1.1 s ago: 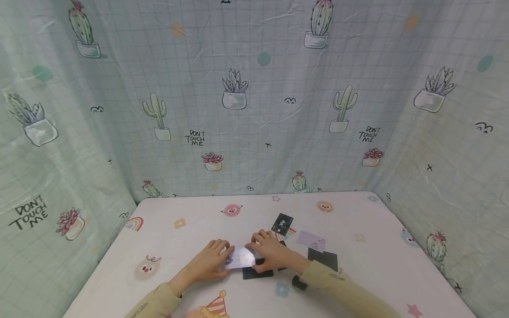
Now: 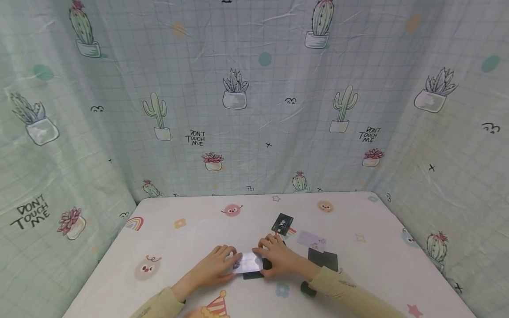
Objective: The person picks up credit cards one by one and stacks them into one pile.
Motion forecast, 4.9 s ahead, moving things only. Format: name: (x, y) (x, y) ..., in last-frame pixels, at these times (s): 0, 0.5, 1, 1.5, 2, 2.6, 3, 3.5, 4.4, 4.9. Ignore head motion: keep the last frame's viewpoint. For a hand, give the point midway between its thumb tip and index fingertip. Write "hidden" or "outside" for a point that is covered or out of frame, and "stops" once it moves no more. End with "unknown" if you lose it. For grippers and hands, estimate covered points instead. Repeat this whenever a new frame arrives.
lavender card: (247, 262) (251, 263) (254, 264) (256, 265) stops
right hand: (254, 263) (257, 263) (260, 264) (264, 265) stops

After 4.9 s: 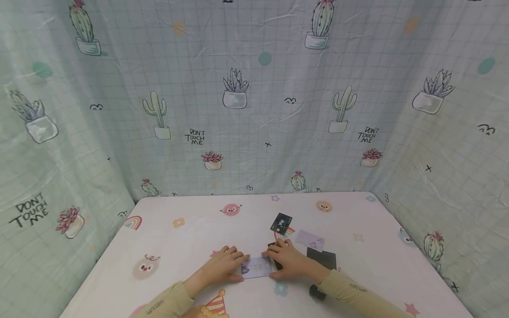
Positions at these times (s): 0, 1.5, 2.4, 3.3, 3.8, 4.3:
left hand: (245, 269) (243, 266) (257, 257) (269, 250) stops
right hand: (263, 267) (281, 261) (284, 259) (279, 258) stops

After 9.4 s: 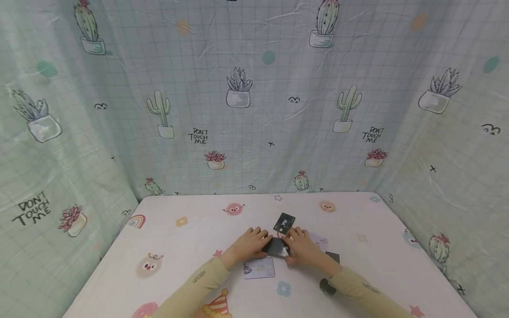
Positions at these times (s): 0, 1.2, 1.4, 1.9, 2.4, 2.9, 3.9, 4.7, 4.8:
black chip card: (277, 247) (274, 251) (274, 252) (269, 257) (265, 261) (262, 263) (258, 265) stops
left hand: (269, 248) (265, 252) (264, 254) (259, 259) (255, 262) (251, 265) (246, 268) stops
right hand: (282, 249) (280, 254) (279, 255) (274, 260) (271, 262) (269, 264) stops

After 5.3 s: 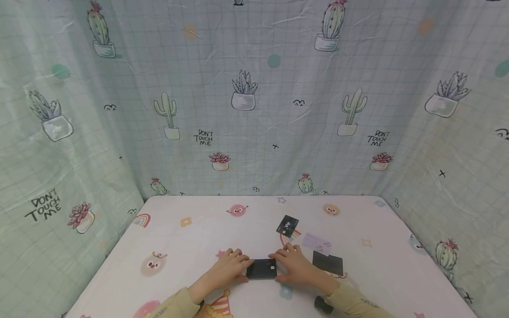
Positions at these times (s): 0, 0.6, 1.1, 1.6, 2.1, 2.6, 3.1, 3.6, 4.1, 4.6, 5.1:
left hand: (250, 272) (250, 272) (250, 272) (249, 271) (248, 268) (248, 268) (248, 268) (247, 266) (246, 262) (252, 255) (259, 252)
right hand: (270, 269) (270, 270) (270, 270) (270, 269) (272, 268) (271, 269) (272, 269) (277, 267) (284, 261) (290, 252) (295, 247)

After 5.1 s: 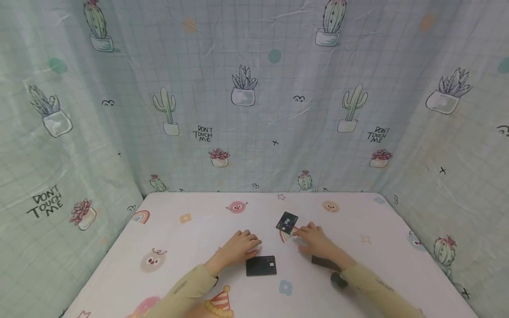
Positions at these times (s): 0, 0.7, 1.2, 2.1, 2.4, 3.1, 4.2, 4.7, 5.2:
left hand: (259, 249) (271, 238) (277, 232) (281, 228) (283, 228) (282, 230) stops
right hand: (294, 243) (296, 233) (294, 227) (289, 221) (288, 219) (287, 224) stops

